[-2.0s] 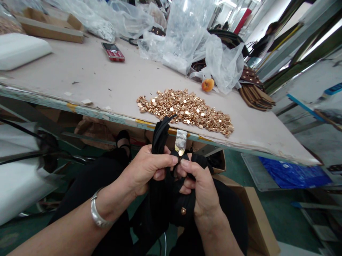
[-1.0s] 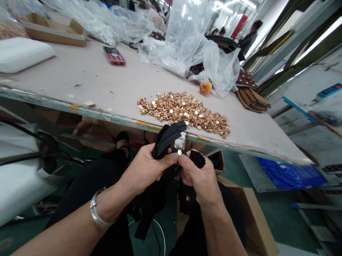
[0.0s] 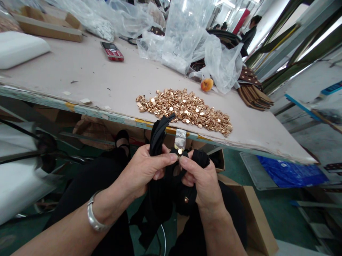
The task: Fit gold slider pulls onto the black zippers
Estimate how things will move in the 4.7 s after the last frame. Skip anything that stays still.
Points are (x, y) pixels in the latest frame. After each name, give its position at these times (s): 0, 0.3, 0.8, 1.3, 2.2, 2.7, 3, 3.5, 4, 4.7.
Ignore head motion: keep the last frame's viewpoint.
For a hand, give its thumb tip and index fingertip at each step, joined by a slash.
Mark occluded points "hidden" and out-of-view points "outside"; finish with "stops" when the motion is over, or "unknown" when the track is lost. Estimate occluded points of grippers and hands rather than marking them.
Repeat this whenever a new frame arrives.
bundle of plain black zippers: (156, 171) (160, 170) (157, 172) (156, 173) (149, 185) (150, 190) (151, 195) (154, 187) (155, 180) (154, 179)
bundle of black zippers with gold sliders: (190, 186) (191, 181) (192, 174) (193, 157) (185, 185) (186, 182) (190, 184) (195, 201) (193, 195) (188, 199)
left hand: (180, 155)/(168, 158) (183, 151)/(171, 157) (180, 145)/(170, 155) (187, 155)/(176, 159) (167, 160)/(168, 159) (169, 167)/(168, 166) (173, 181)/(170, 178) (173, 149)/(174, 172) (181, 159)/(173, 166) (180, 158)/(169, 164)
right hand: (181, 156)/(185, 165) (181, 152)/(185, 161) (181, 137)/(184, 146) (181, 113)/(185, 117) (181, 153)/(180, 152) (176, 152)/(176, 154) (174, 156)/(177, 148) (182, 163)/(183, 158) (180, 170)/(178, 171) (185, 160)/(190, 168)

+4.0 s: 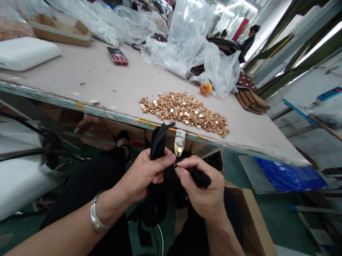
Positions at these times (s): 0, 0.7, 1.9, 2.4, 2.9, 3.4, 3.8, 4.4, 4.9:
bundle of plain black zippers: (156, 174) (156, 174) (158, 169) (158, 170) (158, 170) (159, 164) (159, 163) (157, 168) (156, 173)
bundle of black zippers with gold sliders: (191, 188) (187, 193) (187, 185) (190, 184) (188, 183) (185, 181) (188, 184) (188, 174) (194, 153)
gold slider pull: (180, 150) (180, 150) (180, 150) (180, 150) (180, 150) (180, 150) (180, 150) (179, 155) (187, 151)
left hand: (181, 156)/(173, 162) (179, 155)/(169, 161) (181, 154)/(170, 154) (181, 154)/(169, 155) (181, 154)/(169, 154) (183, 152)/(171, 152) (182, 152)/(170, 155) (180, 141)/(171, 152) (185, 147)/(175, 154)
right hand: (179, 166)/(178, 167) (184, 157)/(189, 165) (183, 154)/(187, 161) (183, 156)/(190, 162) (182, 154)/(187, 160) (181, 151)/(183, 158) (180, 155)/(186, 163) (180, 142)/(184, 152) (189, 104)/(192, 117)

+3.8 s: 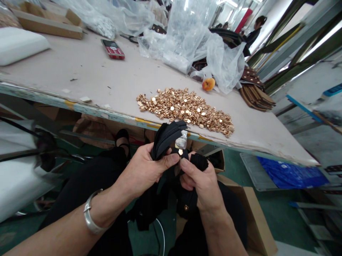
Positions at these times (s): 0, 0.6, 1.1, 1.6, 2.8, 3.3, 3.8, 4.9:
bundle of plain black zippers: (159, 168) (156, 173) (156, 178) (149, 181) (149, 192) (154, 192) (155, 177) (155, 178)
bundle of black zippers with gold sliders: (190, 191) (190, 180) (197, 157) (203, 170) (187, 186) (189, 194) (192, 200) (190, 201)
gold slider pull: (181, 151) (180, 158) (189, 153) hidden hidden hidden hidden hidden
left hand: (184, 155)/(170, 158) (181, 143)/(172, 154) (187, 150)/(177, 157) (174, 150)/(165, 161) (170, 164)/(170, 169) (167, 150)/(177, 190) (174, 151)/(173, 163) (182, 160)/(170, 163)
right hand: (182, 158)/(188, 167) (182, 145)/(186, 155) (191, 101)/(195, 116) (202, 128)/(202, 126) (179, 158)/(177, 158) (176, 165)/(179, 159) (183, 162)/(182, 161) (184, 159)/(188, 164)

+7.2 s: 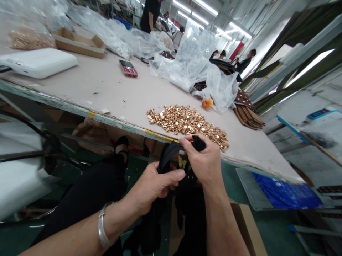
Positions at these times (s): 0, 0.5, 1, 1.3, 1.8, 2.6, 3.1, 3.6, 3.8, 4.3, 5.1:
bundle of black zippers with gold sliders: (190, 179) (188, 177) (189, 200) (185, 196) (188, 194) (188, 192) (186, 197) (189, 195) (188, 205) (191, 212) (192, 207)
gold slider pull: hidden hidden (181, 168) (181, 165) (184, 161) (182, 166) (180, 169) (183, 163) stops
left hand: (185, 170)/(176, 176) (173, 159)/(167, 170) (157, 143)/(170, 167) (152, 141)/(170, 171) (158, 145)/(177, 176) (164, 147)/(174, 171) (158, 145)/(175, 173) (164, 151)/(176, 179) (170, 160)/(176, 186) (179, 164)/(175, 171) (187, 172)/(175, 175)
right hand: (180, 138)/(182, 140) (182, 138)/(184, 140) (184, 167)/(182, 165) (183, 163)/(182, 161) (187, 160)/(184, 159) (184, 168)/(182, 165) (181, 171)/(180, 168) (180, 168)/(184, 164) (169, 181)/(176, 178) (186, 173)/(184, 171) (181, 178)/(185, 177)

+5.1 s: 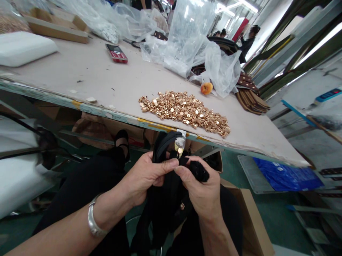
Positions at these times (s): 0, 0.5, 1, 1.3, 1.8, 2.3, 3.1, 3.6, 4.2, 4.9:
bundle of plain black zippers: (158, 185) (155, 178) (157, 175) (157, 173) (158, 170) (159, 174) (153, 181) (155, 186) (156, 191) (156, 190)
bundle of black zippers with gold sliders: (188, 195) (188, 196) (187, 192) (186, 190) (189, 183) (196, 153) (194, 165) (190, 185) (189, 191) (186, 184)
gold slider pull: (180, 151) (180, 151) (180, 151) (180, 151) (180, 150) (189, 146) hidden hidden hidden hidden
gold slider pull: hidden hidden hidden hidden hidden hidden hidden (179, 157) (178, 161) (177, 149)
left hand: (183, 160)/(171, 163) (178, 158)/(166, 162) (180, 157)/(169, 159) (181, 156)/(171, 158) (183, 152)/(172, 156) (183, 143)/(174, 150) (176, 148)/(169, 156) (181, 159)/(175, 164) (180, 162)/(175, 167) (170, 150)/(176, 167)
right hand: (177, 166)/(181, 165) (184, 157)/(188, 168) (181, 155)/(184, 165) (181, 153)/(181, 164) (183, 147)/(185, 156) (194, 113)/(199, 127) (193, 126)/(195, 127) (183, 157)/(181, 159) (181, 164)/(179, 161) (180, 152)/(178, 149)

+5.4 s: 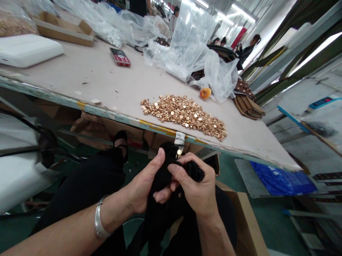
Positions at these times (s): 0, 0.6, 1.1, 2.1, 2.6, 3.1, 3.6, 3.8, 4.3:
bundle of plain black zippers: (160, 192) (159, 179) (155, 184) (155, 172) (156, 171) (157, 171) (158, 170) (157, 172) (155, 184)
bundle of black zippers with gold sliders: (186, 192) (186, 195) (185, 198) (184, 191) (184, 191) (184, 188) (186, 184) (187, 173) (188, 170)
left hand: (163, 147)/(173, 186) (179, 161)/(170, 164) (181, 160)/(170, 168) (177, 158)/(167, 156) (177, 157)/(169, 156) (180, 154)/(172, 154) (182, 150)/(170, 156) (180, 146)/(170, 153) (186, 162)/(176, 164)
right hand: (170, 165)/(176, 170) (178, 169)/(177, 170) (181, 163)/(180, 170) (180, 157)/(187, 165) (179, 157)/(185, 165) (180, 154)/(184, 161) (181, 146)/(183, 157) (182, 136)/(187, 149) (181, 128)/(184, 133)

